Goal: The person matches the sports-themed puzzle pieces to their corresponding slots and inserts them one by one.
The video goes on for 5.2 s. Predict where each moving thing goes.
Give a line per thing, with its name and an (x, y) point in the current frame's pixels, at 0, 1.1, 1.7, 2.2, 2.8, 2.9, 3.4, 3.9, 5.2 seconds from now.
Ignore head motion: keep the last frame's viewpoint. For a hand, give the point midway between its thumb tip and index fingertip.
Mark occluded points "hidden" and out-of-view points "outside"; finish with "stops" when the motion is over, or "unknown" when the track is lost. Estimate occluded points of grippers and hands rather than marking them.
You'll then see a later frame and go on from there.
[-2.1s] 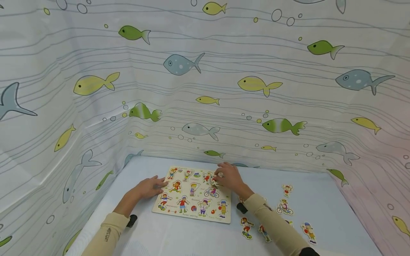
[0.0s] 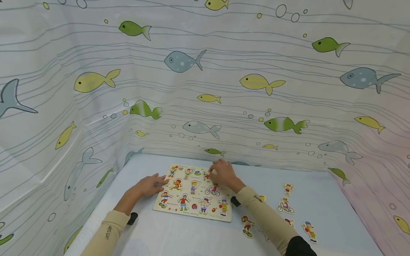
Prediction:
right hand: (206, 175) (231, 180) (244, 180) (255, 180) (264, 181) (265, 181) (271, 185) (276, 189) (285, 190)

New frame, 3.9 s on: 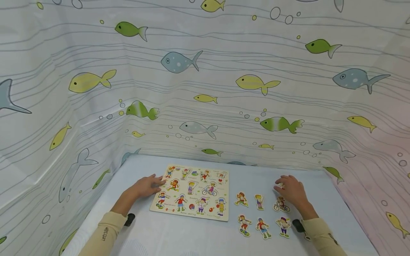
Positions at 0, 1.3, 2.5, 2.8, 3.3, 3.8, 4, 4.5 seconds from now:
child with raised arms puzzle piece: (283, 186) (284, 186) (281, 186) (277, 184) (269, 181) (258, 178) (253, 177) (240, 178)
right hand: (273, 188) (281, 189) (278, 186) (273, 183) (265, 181) (255, 178) (250, 177) (236, 178)

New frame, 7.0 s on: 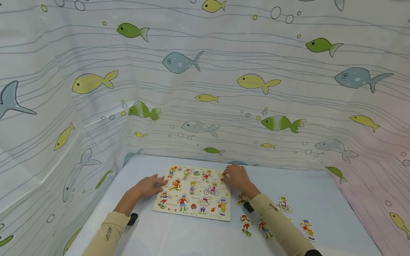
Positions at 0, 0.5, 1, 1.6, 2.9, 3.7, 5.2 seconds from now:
running child puzzle piece: (243, 198) (243, 198) (243, 198) (243, 198) (243, 198) (237, 196) (212, 191)
right hand: (219, 178) (225, 181) (230, 186) (235, 194) (239, 201) (235, 198) (209, 193)

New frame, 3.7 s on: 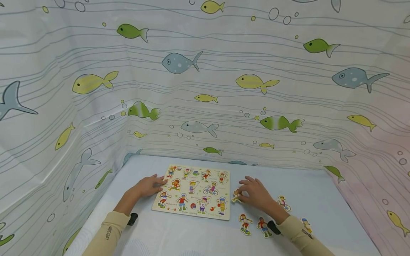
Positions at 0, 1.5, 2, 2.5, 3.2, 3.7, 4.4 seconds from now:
running child puzzle piece: (236, 196) (211, 190) (202, 190) (191, 188) (180, 185) (175, 186) (174, 184)
right hand: (234, 197) (208, 192) (197, 191) (187, 189) (176, 186) (172, 187) (170, 187)

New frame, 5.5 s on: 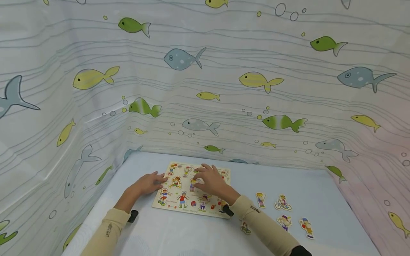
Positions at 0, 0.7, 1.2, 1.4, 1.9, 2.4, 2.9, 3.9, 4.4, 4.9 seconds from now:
right hand: (190, 184) (207, 185) (221, 188) (228, 190) (236, 194) (248, 197) (253, 202) (258, 202) (258, 201) (255, 200)

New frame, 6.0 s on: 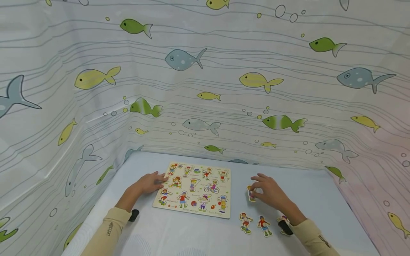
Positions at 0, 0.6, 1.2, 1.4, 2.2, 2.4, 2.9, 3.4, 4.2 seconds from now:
blond child in purple puzzle piece: (252, 193) (241, 193) (232, 191) (230, 191) (219, 190) (216, 190) (208, 187) (202, 186) (193, 184)
right hand: (247, 196) (236, 195) (228, 193) (226, 192) (215, 192) (212, 192) (204, 189) (197, 187) (188, 184)

